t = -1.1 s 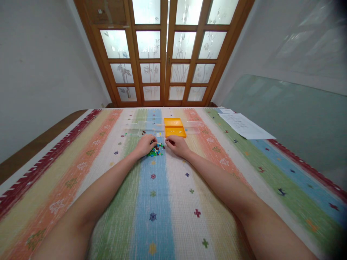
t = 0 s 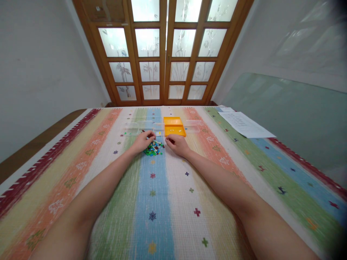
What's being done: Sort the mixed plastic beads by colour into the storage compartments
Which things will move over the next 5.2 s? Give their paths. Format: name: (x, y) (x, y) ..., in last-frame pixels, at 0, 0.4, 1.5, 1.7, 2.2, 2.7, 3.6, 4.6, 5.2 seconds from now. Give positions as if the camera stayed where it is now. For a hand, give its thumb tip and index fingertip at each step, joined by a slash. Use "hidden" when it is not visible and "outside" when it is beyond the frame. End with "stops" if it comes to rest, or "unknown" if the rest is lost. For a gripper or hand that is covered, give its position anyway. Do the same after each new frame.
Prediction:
brown plastic bead: (155, 137) (145, 130) (143, 131) (143, 131) (143, 131) (143, 131) (143, 131) hidden hidden
green plastic bead: hidden hidden hidden (143, 144) (142, 136) (127, 129) hidden hidden hidden
white plastic bead: hidden hidden hidden hidden hidden (160, 148) (174, 133) (178, 131) hidden
left hand: (155, 138)/(156, 139) (147, 130)/(146, 130) (143, 142)/(143, 143) (142, 147)/(143, 146) (142, 138)/(143, 138) (127, 129)/(128, 129) (134, 132)/(137, 131) (159, 147)/(164, 145) (156, 144)/(161, 141)
right hand: (166, 141)/(166, 143) (166, 142)/(166, 143) (166, 142)/(166, 143) (166, 142)/(166, 143) (166, 142)/(166, 144) (161, 152)/(160, 151) (174, 135)/(173, 134) (180, 133)/(177, 133) (165, 146)/(161, 145)

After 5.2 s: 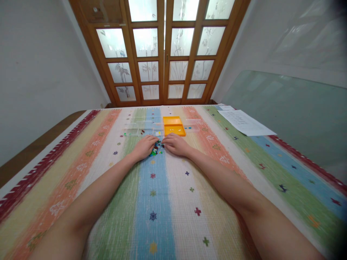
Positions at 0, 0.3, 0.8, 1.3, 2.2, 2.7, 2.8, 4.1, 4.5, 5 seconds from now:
blue plastic bead: hidden hidden hidden (163, 140) (190, 130) stops
green plastic bead: hidden hidden hidden hidden hidden (159, 144) (154, 138) hidden (130, 131) (130, 131)
left hand: (156, 144)/(161, 141) (155, 143)/(160, 141) (154, 143)/(156, 143) (156, 141)/(158, 140) (160, 149)/(164, 148) (159, 146)/(160, 146) (153, 139)/(155, 139) (148, 140)/(151, 139) (145, 142)/(149, 142) (147, 144)/(149, 144)
right hand: (165, 146)/(161, 145) (163, 147)/(157, 143) (162, 146)/(156, 143) (166, 141)/(163, 141) (168, 138)/(165, 139) (168, 138)/(165, 139) (168, 138)/(165, 139) (165, 144)/(162, 142) stops

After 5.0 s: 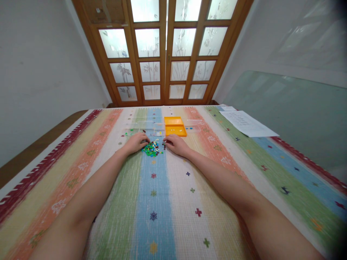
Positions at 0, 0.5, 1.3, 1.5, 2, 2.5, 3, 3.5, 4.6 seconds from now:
brown plastic bead: (149, 142) (145, 135) (140, 131) hidden hidden hidden hidden hidden hidden
brown plastic bead: hidden hidden hidden hidden hidden hidden hidden (148, 143) (143, 132)
left hand: (149, 144)/(150, 144) (146, 138)/(147, 137) (141, 133)/(141, 125) (142, 134)/(144, 128) (148, 137)/(151, 135) (149, 138)/(152, 136) (148, 138)/(151, 136) (147, 144)/(148, 144) (144, 133)/(144, 133)
right hand: (166, 144)/(163, 143) (166, 144)/(163, 143) (166, 144)/(163, 143) (166, 144)/(163, 143) (160, 147)/(156, 142) (161, 146)/(156, 142) (161, 146)/(156, 141) (172, 133)/(168, 129) (172, 133)/(169, 130)

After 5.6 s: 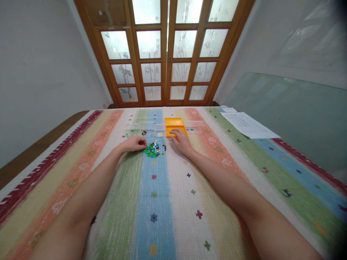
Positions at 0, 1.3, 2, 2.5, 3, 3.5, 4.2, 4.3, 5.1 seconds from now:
green plastic bead: (146, 147) (138, 133) hidden hidden hidden hidden hidden hidden hidden
blue plastic bead: hidden hidden hidden hidden (164, 147) (182, 128) hidden hidden hidden
left hand: (146, 148)/(146, 148) (140, 136)/(139, 137) (144, 149)/(145, 149) (147, 145)/(146, 146) (150, 143)/(152, 142) (156, 143)/(159, 143) (158, 140)/(162, 139) (158, 139)/(164, 139) (160, 141)/(166, 141)
right hand: (172, 136)/(168, 134) (171, 138)/(167, 135) (162, 150)/(157, 145) (162, 150)/(158, 147) (163, 151)/(163, 148) (182, 129)/(181, 130) (181, 133)/(178, 131) (172, 138)/(169, 136) (169, 141)/(168, 142)

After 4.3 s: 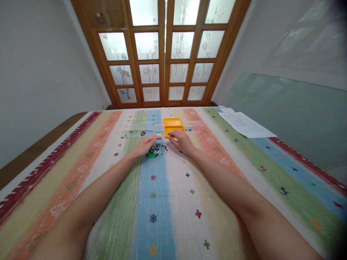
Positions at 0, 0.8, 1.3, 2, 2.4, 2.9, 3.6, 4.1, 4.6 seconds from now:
light blue plastic bead: (160, 137) (165, 140) (178, 129) (190, 130) stops
brown plastic bead: hidden hidden hidden (156, 139) (143, 132) (143, 131) hidden hidden hidden
white plastic bead: hidden hidden hidden hidden hidden hidden hidden (159, 143) (162, 136)
left hand: (157, 139)/(162, 140) (159, 141)/(164, 142) (161, 150)/(165, 149) (155, 142)/(159, 142) (141, 132)/(144, 131) (140, 131)/(143, 130) (146, 137)/(149, 135) (150, 139)/(153, 139) (152, 141)/(155, 140)
right hand: (170, 139)/(168, 137) (168, 141)/(167, 142) (180, 130)/(179, 131) (176, 134)/(174, 135) (172, 138)/(171, 139) (172, 139)/(170, 140) (164, 147)/(159, 145) (162, 149)/(156, 146) (165, 143)/(159, 138)

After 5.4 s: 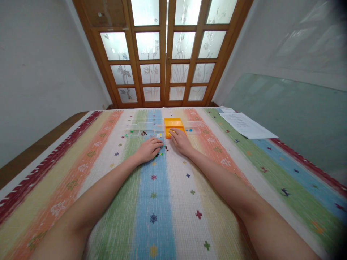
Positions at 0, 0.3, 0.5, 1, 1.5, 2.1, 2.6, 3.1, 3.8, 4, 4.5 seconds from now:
green plastic bead: hidden hidden (164, 147) (162, 144) (133, 128) hidden hidden hidden hidden hidden hidden
green plastic bead: hidden hidden hidden hidden hidden hidden hidden (164, 148) (149, 133) (136, 129) hidden
left hand: (161, 149)/(166, 147) (162, 152)/(168, 149) (162, 150)/(168, 148) (160, 149)/(166, 147) (131, 130)/(135, 128) (135, 132)/(138, 129) (159, 146)/(161, 146) (163, 153)/(168, 150) (147, 134)/(152, 134) (133, 129)/(138, 129) (144, 136)/(147, 137)
right hand: (171, 137)/(167, 132) (172, 136)/(168, 132) (172, 136)/(168, 132) (172, 136)/(168, 132) (168, 141)/(164, 138) (164, 155)/(162, 154) (164, 148)/(164, 148) (168, 141)/(168, 143) (167, 142)/(167, 144) (167, 142)/(167, 144) (164, 146)/(164, 148)

